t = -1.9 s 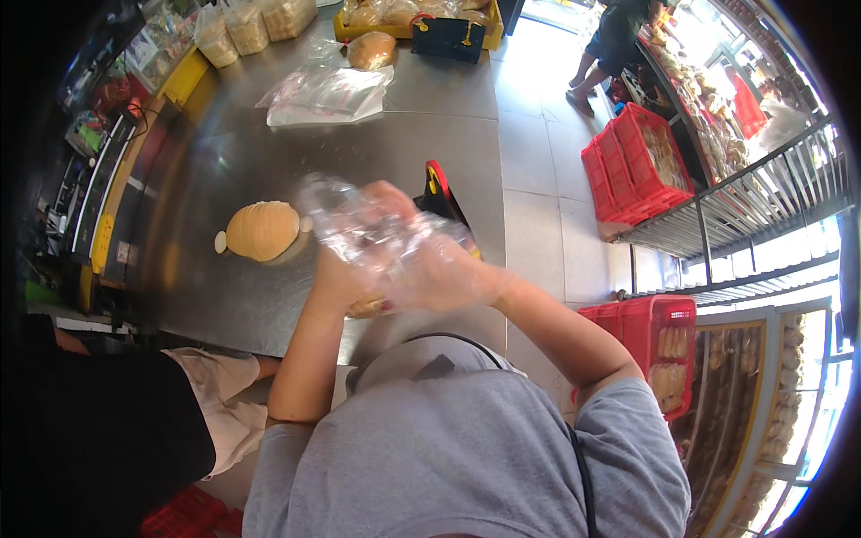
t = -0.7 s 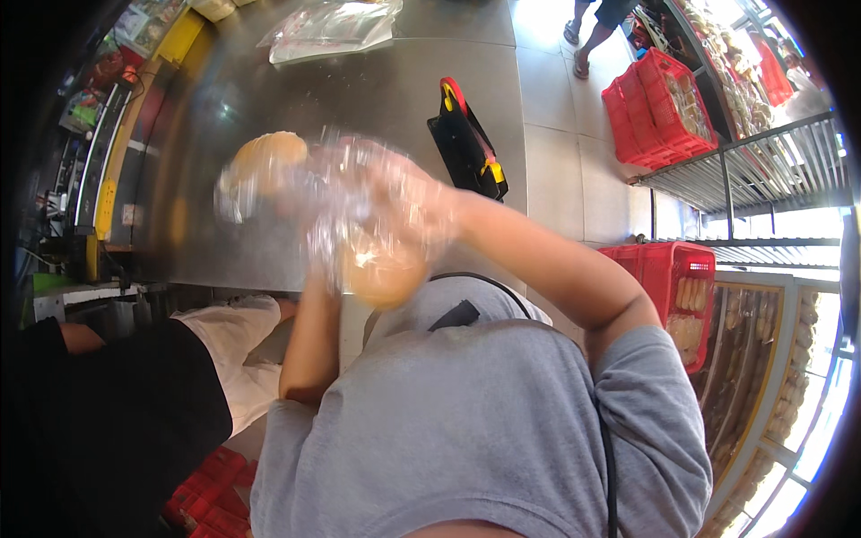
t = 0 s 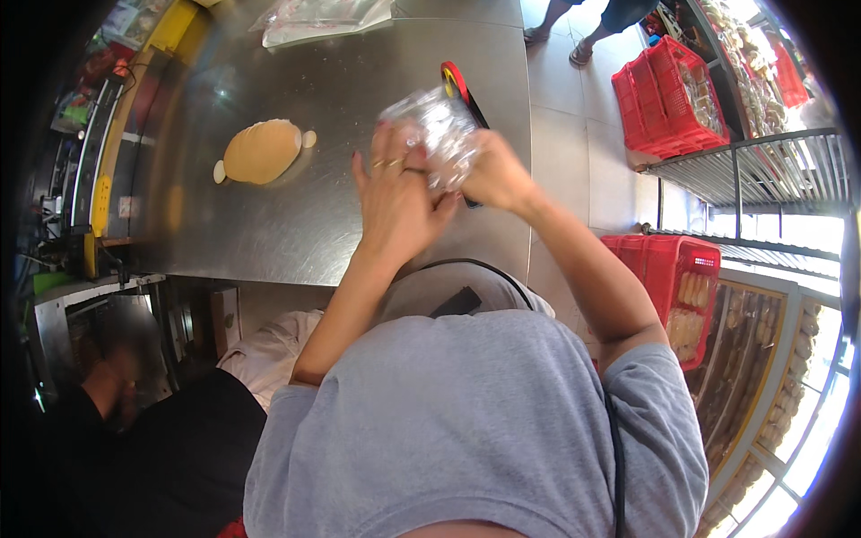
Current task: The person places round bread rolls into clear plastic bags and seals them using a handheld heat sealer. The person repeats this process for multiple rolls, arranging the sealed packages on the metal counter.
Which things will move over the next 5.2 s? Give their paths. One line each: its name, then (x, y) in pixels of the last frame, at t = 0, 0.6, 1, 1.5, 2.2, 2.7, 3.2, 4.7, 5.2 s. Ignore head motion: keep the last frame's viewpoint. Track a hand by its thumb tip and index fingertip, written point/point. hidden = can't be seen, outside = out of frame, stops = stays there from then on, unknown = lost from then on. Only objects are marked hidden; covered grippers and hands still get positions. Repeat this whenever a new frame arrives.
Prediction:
bread loaf in clear plastic bag: (428, 159) (406, 187) (398, 214) outside outside stops
clear plastic bag: hidden hidden hidden hidden hidden hidden outside (479, 94) (308, 157)
clear plastic bag: hidden hidden hidden hidden hidden hidden hidden (435, 253) (390, 241)
left hand: (440, 197)/(423, 139) (464, 185)/(461, 172) (400, 173)/(400, 172) outside (337, 26)/(328, 26) (342, 31)/(328, 30) outside (424, 294)/(434, 289) (369, 296)/(377, 283)
right hand: (435, 170)/(432, 158) (491, 152)/(496, 160) (460, 148)/(454, 101) (466, 155)/(454, 101) (471, 160)/(454, 109) (469, 157)/(454, 105) (441, 139)/(459, 68) outside (315, 76)/(319, 79)

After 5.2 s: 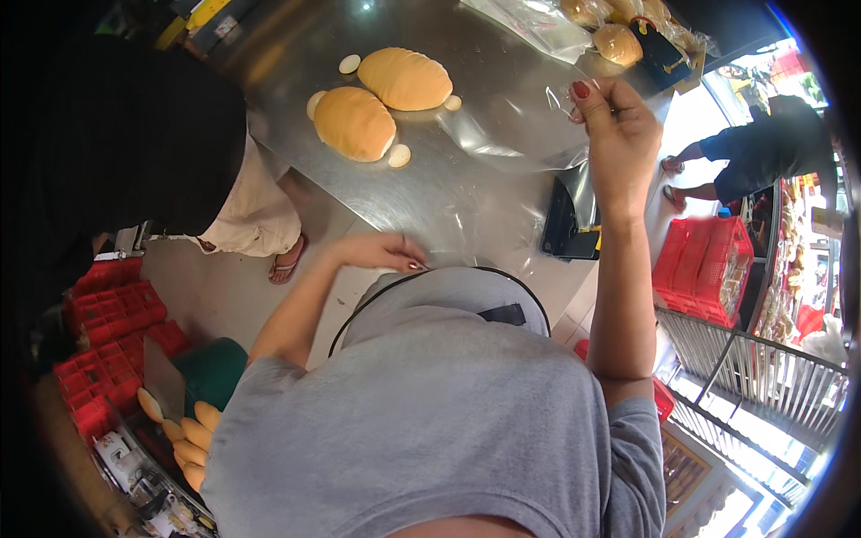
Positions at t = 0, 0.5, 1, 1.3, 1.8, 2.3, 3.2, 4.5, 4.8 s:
sliced round bread loaf: (354, 124) (354, 124) (354, 124) (354, 124) (354, 124) (354, 124) (367, 131) (458, 147) (462, 148)
clear plastic bag: (518, 132) (526, 203) (520, 159) (557, 190) (474, 230) (449, 222) (430, 223) (430, 223) (491, 213)
left hand: (416, 267)/(424, 261) (525, 156)/(530, 149) (525, 110)/(521, 119) (538, 202)/(534, 204) (439, 230)/(438, 229) (396, 167)/(389, 168) (338, 93)/(339, 106) (472, 148)/(459, 109) (477, 166)/(468, 120)
right hand: (580, 89)/(574, 91) (571, 133)/(573, 131) (559, 106)/(567, 117) (611, 114)/(617, 126) (506, 250)/(512, 242) (453, 185)/(451, 173) (387, 176)/(406, 166) (537, 244)/(534, 231) (543, 220)/(536, 215)

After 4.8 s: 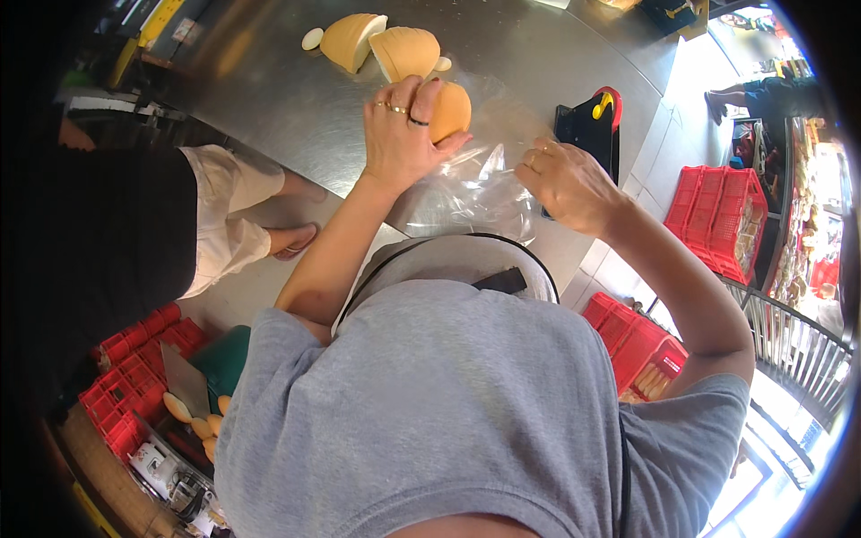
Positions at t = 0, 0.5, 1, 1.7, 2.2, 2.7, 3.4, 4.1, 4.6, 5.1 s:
sliced round bread loaf: (437, 113) (403, 94) (395, 92) (393, 102) (393, 102) (404, 96) (413, 111) (651, 148) (549, 146) (518, 81)
clear plastic bag: (484, 175) (436, 154) (402, 235) (325, 152) (346, 156) (393, 143) (357, 143) (463, 82) (458, 75) (434, 53)
left hand: (460, 130)/(440, 82) (429, 110)/(400, 65) (414, 90)/(388, 49) (261, 126)/(286, 116) (298, 165)/(310, 158) (371, 110)/(375, 105) (397, 97)/(421, 94) (322, 26)/(362, 33) (473, 76)/(453, 4) outside
right hand: (539, 184)/(531, 179) (567, 163)/(543, 143) (377, 161)/(358, 160) (371, 82)/(365, 76) (386, 67)/(379, 62) (431, 52)/(420, 50) (475, 84)/(470, 84) outside (481, 13)/(480, 3) (582, 96)/(541, 71)

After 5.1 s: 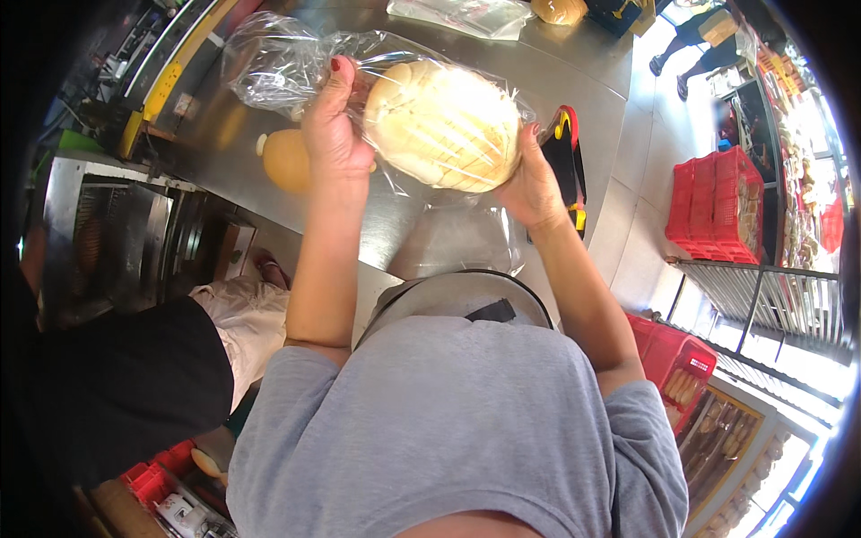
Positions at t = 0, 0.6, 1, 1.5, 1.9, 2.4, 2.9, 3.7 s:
sliced round bread loaf: (441, 125) (451, 132) (431, 152) (444, 142) (430, 136) (423, 138) (471, 139) (464, 202)
clear plastic bag: (404, 110) (410, 116) (391, 121) (409, 134) (443, 116) (458, 143) (493, 144) (479, 190)
left hand: (328, 63)/(339, 64) (340, 63)/(359, 61) (349, 68)/(357, 70) (329, 91)/(341, 92) (473, 86)/(469, 63) (626, 261)/(626, 249) (436, 202)/(435, 204) (441, 225)/(434, 167)
right hand: (528, 121)/(493, 107) (524, 116)/(490, 108) (497, 150)/(483, 128) (521, 125)/(519, 124) (478, 170)/(488, 99) (488, 101)/(471, 84) (550, 124)/(526, 109) (490, 136)/(466, 133)

